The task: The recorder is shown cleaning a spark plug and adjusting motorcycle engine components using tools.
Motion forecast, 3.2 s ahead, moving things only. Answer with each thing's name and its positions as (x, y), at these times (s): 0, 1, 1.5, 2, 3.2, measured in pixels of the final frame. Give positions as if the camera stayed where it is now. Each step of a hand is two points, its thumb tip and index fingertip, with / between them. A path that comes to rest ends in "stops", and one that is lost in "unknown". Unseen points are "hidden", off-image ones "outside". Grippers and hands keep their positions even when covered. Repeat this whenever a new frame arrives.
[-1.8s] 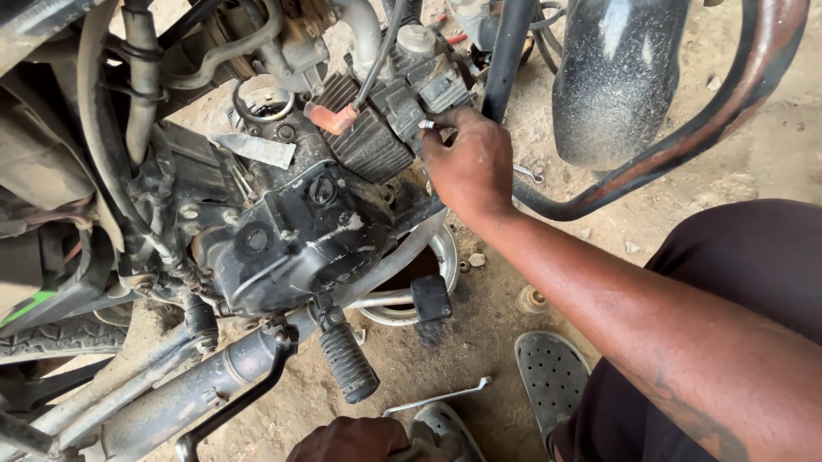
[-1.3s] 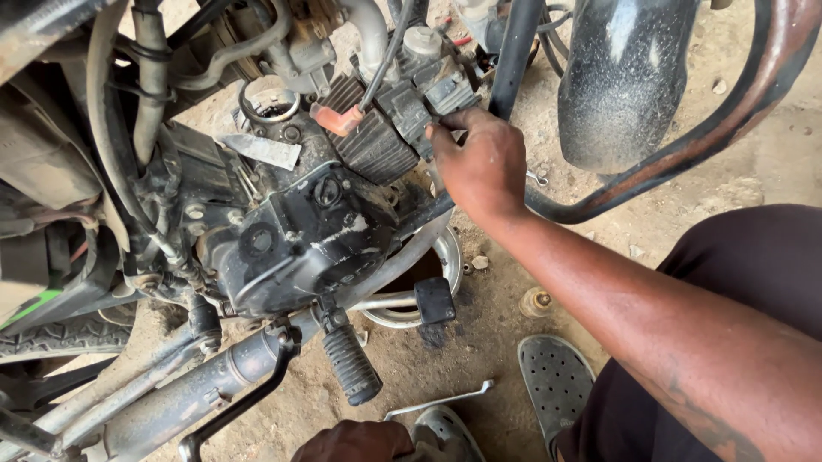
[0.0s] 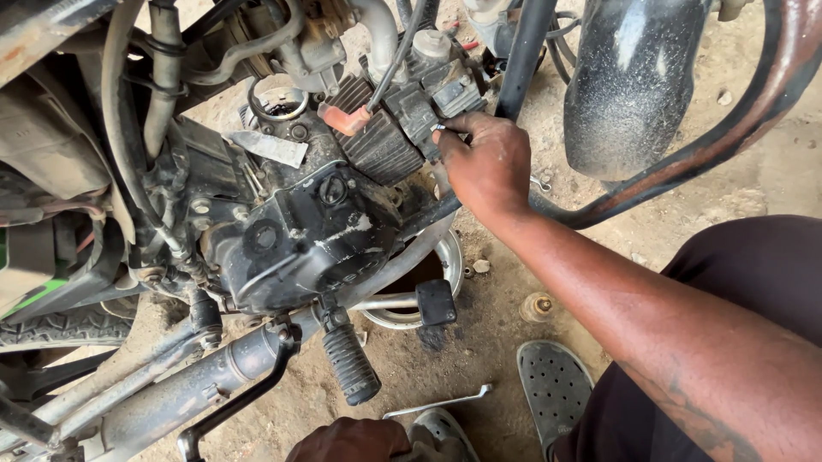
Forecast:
spark plug: (438, 128) (444, 129) (437, 126) (438, 131) (362, 207)
long silver ring spanner: (439, 403) (439, 403) (439, 403) (439, 403) (419, 422)
grey rag: (425, 449) (428, 452) (426, 450) (428, 457) (200, 406)
left hand: (401, 459)/(401, 452) (403, 460)/(400, 455) (405, 454)/(402, 454) outside/(405, 459) (114, 381)/(146, 392)
right hand: (439, 132)/(444, 132) (438, 130)/(443, 138) (434, 135)/(443, 127) (435, 135)/(440, 134) (445, 419)/(446, 403)

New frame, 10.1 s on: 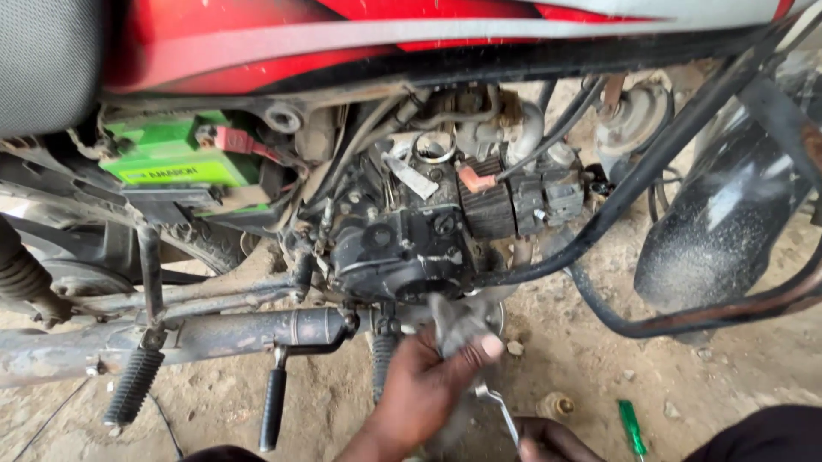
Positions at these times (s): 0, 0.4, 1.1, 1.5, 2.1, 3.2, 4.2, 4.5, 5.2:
spark plug: (539, 214) (539, 214) (539, 214) (539, 214) (557, 203) (544, 210) (550, 211) stops
long silver ring spanner: (511, 427) (575, 390) (521, 289) (511, 287) (508, 276) (512, 281) (528, 282) (510, 278) (506, 276)
grey rag: (460, 346) (446, 354) (466, 385) (461, 387) (478, 379) (488, 391) (480, 396) (487, 392) (475, 393)
left hand: (476, 336)/(480, 341) (457, 355)/(433, 362) (469, 352)/(449, 354) (464, 348)/(452, 360) (481, 342)/(468, 347) (504, 348)/(490, 365) (504, 343)/(472, 361) (502, 325)/(485, 344) (501, 334)/(462, 359)

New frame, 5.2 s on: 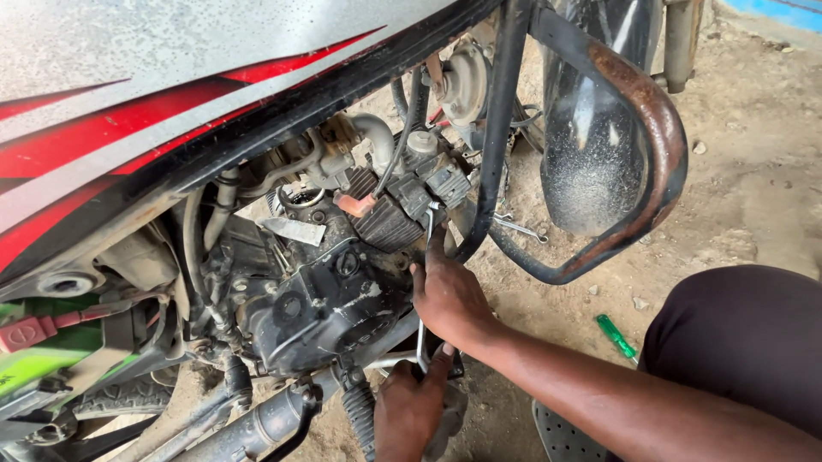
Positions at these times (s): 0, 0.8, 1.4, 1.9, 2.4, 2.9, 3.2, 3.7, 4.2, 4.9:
long silver ring spanner: (425, 289) (408, 286) (428, 289) (437, 286) (427, 285) (419, 285) (414, 285) (425, 284) (443, 284) (438, 278)
grey rag: (448, 417) (432, 408) (448, 424) (459, 421) (460, 405) (449, 404) (444, 403) (444, 410) (450, 408) (473, 401)
left hand: (445, 349)/(425, 386) (400, 344)/(424, 372) (432, 355)/(422, 388) (459, 351)/(433, 390) (447, 347)/(433, 377) (423, 356)/(425, 374) (409, 355)/(420, 374) (418, 351)/(413, 385) (450, 344)/(423, 379) (460, 354)/(443, 364)
right hand: (413, 269)/(447, 224) (404, 253)/(419, 242) (423, 276)/(451, 231) (425, 271)/(450, 222) (417, 271)/(450, 221) (411, 265)/(444, 219) (408, 264)/(440, 223) (414, 279)/(446, 234) (430, 272)/(448, 221) (432, 280)/(447, 230)

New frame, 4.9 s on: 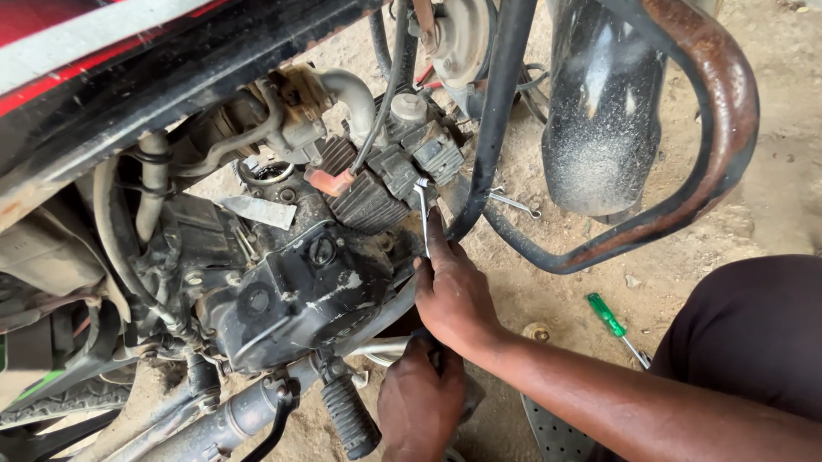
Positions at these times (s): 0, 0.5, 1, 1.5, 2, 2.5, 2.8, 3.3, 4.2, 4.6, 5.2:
long silver ring spanner: (429, 263) (440, 256) (429, 262) (419, 261) (421, 260) (423, 259) (423, 257) (430, 259) (494, 406) (510, 422) (418, 460)
grey rag: (467, 398) (474, 399) (451, 398) (446, 384) (441, 381) (442, 381) (440, 388) (449, 388) (343, 446) (350, 453) (365, 398)
left hand: (454, 348)/(435, 356) (453, 351)/(436, 347) (426, 348)/(422, 366) (418, 333)/(417, 323) (412, 298)/(411, 312) (416, 298)/(430, 325) (417, 306)/(430, 332) (434, 331)/(431, 324) (358, 354)/(334, 367) (364, 364)/(341, 373) (326, 340)/(319, 353)
right hand: (422, 266)/(438, 209) (433, 254)/(437, 223) (417, 257)/(432, 213) (407, 253)/(421, 212) (411, 254)/(423, 213) (411, 250)/(413, 233) (412, 249)/(413, 237) (416, 251)/(419, 263) (480, 375)/(493, 375) (514, 424)/(529, 424) (390, 367)/(376, 339)

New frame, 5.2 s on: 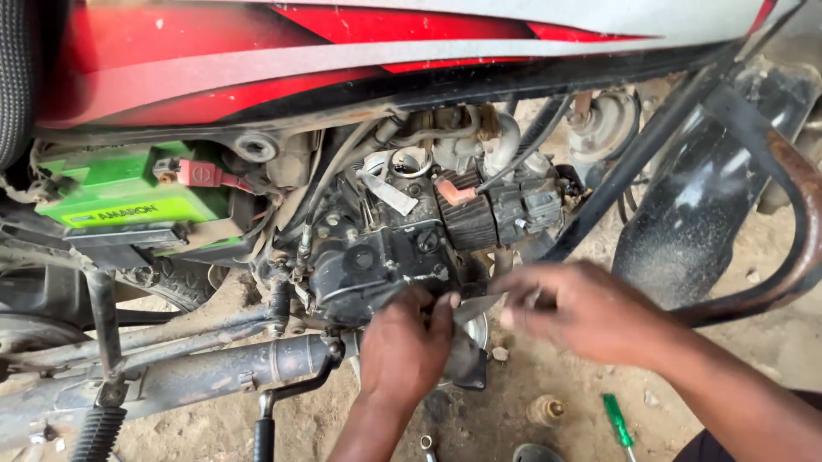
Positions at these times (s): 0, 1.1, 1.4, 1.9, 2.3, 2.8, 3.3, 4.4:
grey rag: (461, 355) (444, 374) stops
orange spark plug cap with cable: (455, 194) (468, 194) (506, 228) (491, 219) (490, 190) (490, 200) (499, 180) (500, 185)
left hand: (454, 299)/(434, 309) (440, 330)/(422, 336) (438, 328)/(421, 335) (441, 335)/(424, 340) stops
right hand: (501, 336)/(485, 317) (492, 198)/(473, 182) (499, 200)/(490, 192) (501, 234)/(489, 216) (492, 202)/(489, 184) (504, 190)/(482, 175) (500, 189)/(477, 181) (499, 196)/(478, 183)

